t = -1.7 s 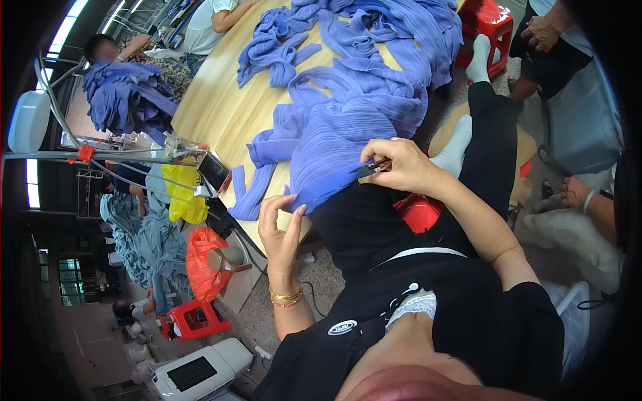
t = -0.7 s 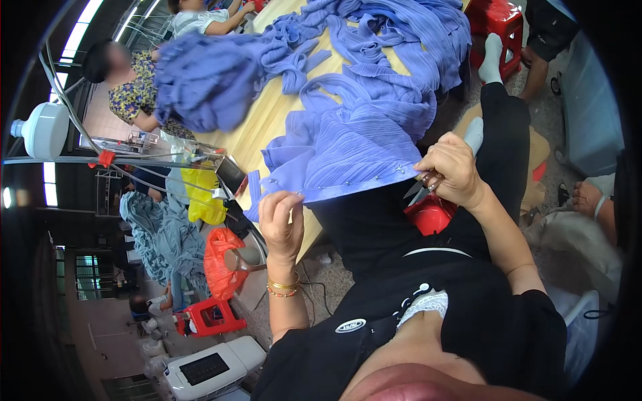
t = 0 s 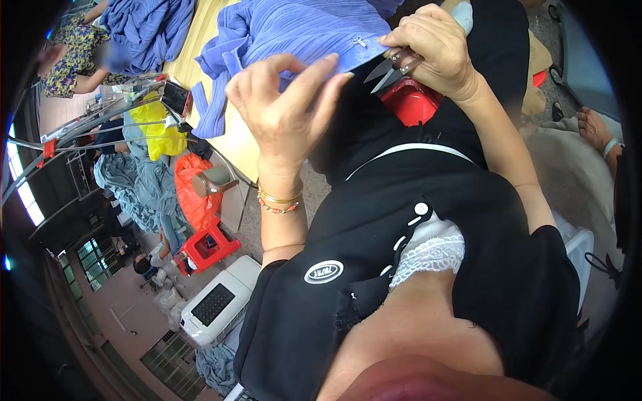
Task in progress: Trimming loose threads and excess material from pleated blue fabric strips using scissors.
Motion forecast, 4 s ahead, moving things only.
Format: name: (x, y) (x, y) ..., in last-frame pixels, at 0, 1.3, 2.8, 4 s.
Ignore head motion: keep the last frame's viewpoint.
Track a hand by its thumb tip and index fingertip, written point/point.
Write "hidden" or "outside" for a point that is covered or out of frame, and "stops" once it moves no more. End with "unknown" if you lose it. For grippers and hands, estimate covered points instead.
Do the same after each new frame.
blue pleated cardigan: (296, 30) (294, 5) (298, 2) (317, 1)
left hand: (339, 79)/(332, 63) (275, 84)/(287, 68) unknown

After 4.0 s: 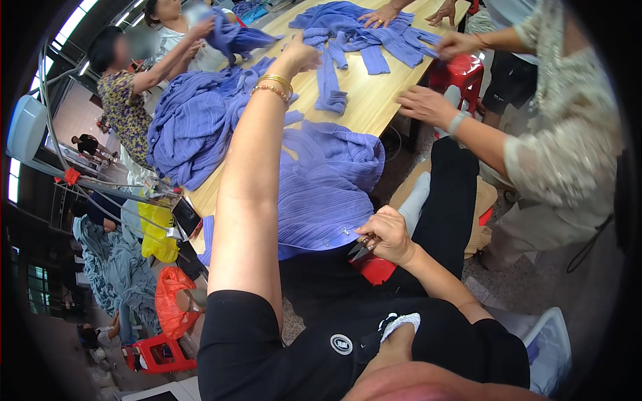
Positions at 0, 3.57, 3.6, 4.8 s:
blue pleated cardigan: (321, 190) (303, 201) (301, 201) (288, 205)
thread snips: (364, 246) (358, 257) (358, 254) (379, 217)
left hand: (323, 54)/(303, 39) (204, 179)/(199, 159) (228, 189)/(226, 171) (242, 252)/(243, 250)
right hand: (362, 236)/(362, 233) (359, 241)/(358, 240) (360, 239)/(359, 238) (369, 198)/(365, 199)

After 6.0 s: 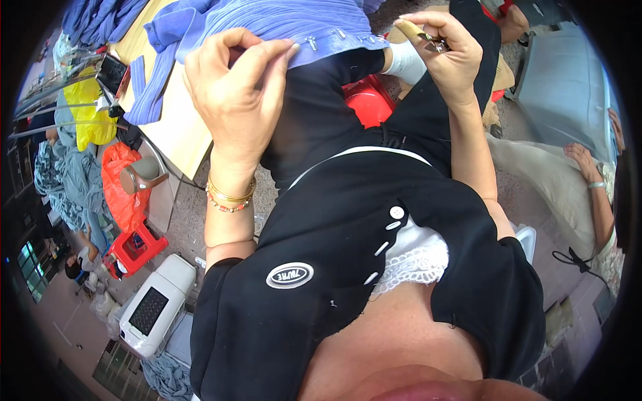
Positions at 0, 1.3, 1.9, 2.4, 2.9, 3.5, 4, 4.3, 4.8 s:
blue pleated cardigan: (291, 22) (252, 54) (265, 26) (258, 21) (254, 22) (265, 16) outside outside outside
thread snips: (431, 41) (397, 7) (386, 36) (353, 36) outside outside outside outside outside
left hand: (284, 53)/(284, 43) (255, 111)/(244, 105) (299, 76)/(280, 42) (215, 67)/(216, 54) (195, 49)/(205, 40) (263, 56)/(252, 35) (256, 43)/(258, 26) (258, 51)/(251, 45) (254, 46)/(250, 42)
right hand: (404, 31)/(406, 15) (375, 11)/(377, 7) (361, 43)/(356, 15) (340, 53)/(329, 20) (403, 7)/(402, 8) outside outside outside outside

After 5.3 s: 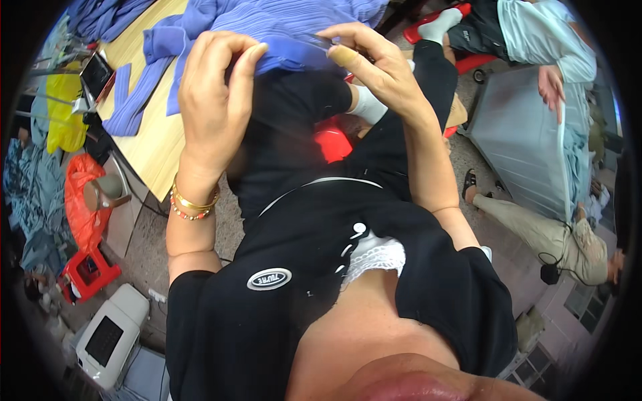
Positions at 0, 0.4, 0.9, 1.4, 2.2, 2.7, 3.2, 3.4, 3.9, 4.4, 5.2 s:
blue pleated cardigan: (276, 25) (270, 27) (271, 26) (274, 31) outside outside outside outside outside (261, 63) (235, 54)
thread snips: (321, 43) (307, 54) (309, 52) (302, 56) (469, 47) (464, 154) (455, 195) (457, 180) (464, 114) (354, 67) (270, 67)
left hand: (257, 50)/(250, 49) (257, 45)/(253, 44) (257, 44)/(254, 44) (252, 48)/(252, 45) (205, 17)/outside unknown
right hand: (330, 56)/(322, 35) (309, 68)/(299, 45) (310, 66)/(298, 44) (303, 71)/(295, 51) (460, 51)/(471, 44) (401, 114)/(398, 114) (458, 188)/(448, 193) (447, 154)/(437, 162) (450, 105)/(442, 116) (349, 73)/(342, 49) (277, 78)/(262, 52)

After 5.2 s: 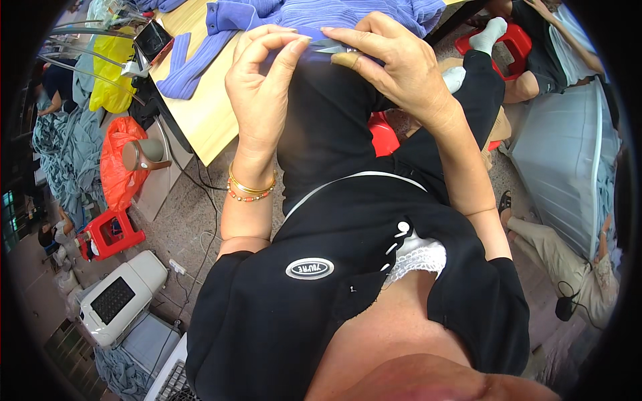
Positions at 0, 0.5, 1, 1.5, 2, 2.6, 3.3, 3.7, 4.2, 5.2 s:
blue pleated cardigan: (326, 18) (306, 33) (292, 44) (292, 37) (278, 39) (276, 42) (299, 40) (298, 39) (304, 40) (299, 27)
thread snips: (339, 48) (373, 38) (418, 52) (346, 56) (311, 57) (300, 57) (338, 58) (331, 56) hidden hidden
left hand: (303, 44)/(300, 40) (241, 31)/(252, 24) (251, 48)/(259, 43) (277, 43)/(285, 40) (273, 44)/(282, 42) (271, 42)/(282, 42) (242, 38)/(256, 31) (242, 38)/(257, 30) (232, 40)/(246, 34) (133, 90)/(140, 78)
right hand: (344, 59)/(332, 33) (352, 53)/(355, 27) (398, 61)/(400, 55) (343, 72)/(333, 39) (319, 73)/(301, 40) (309, 65)/(297, 38) (338, 72)/(326, 39) (331, 65)/(321, 33) (370, 36)/(366, 12) (406, 52)/(401, 45)

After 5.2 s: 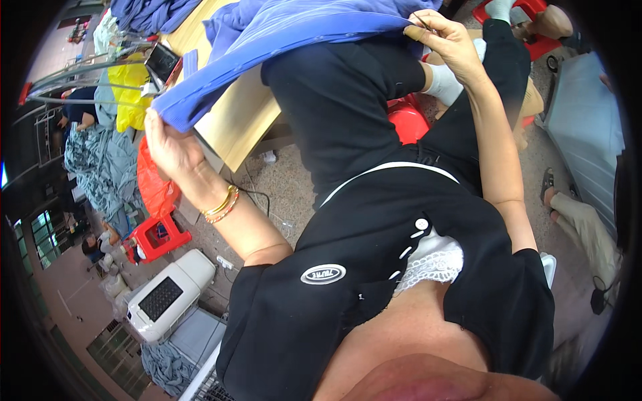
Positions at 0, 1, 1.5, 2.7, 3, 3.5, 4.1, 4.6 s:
blue pleated cardigan: (286, 30) (362, 41) (369, 30) (332, 38) (355, 61) (342, 40) (356, 30) hidden
thread snips: hidden hidden (447, 41) (399, 45) hidden hidden hidden hidden
left hand: (151, 114)/(155, 102) (344, 28)/(340, 12) (280, 9)/(285, 3) (216, 55)/(222, 48) (232, 154)/(249, 134) (257, 29)/(228, 22) outside unknown
right hand: (415, 31)/(409, 24) (399, 34)/(391, 34) (430, 40)/(421, 47) (369, 56)/(368, 60) (539, 73)/(516, 95) (491, 83)/(482, 98) (476, 83)/(466, 89) (536, 124)/(525, 129)

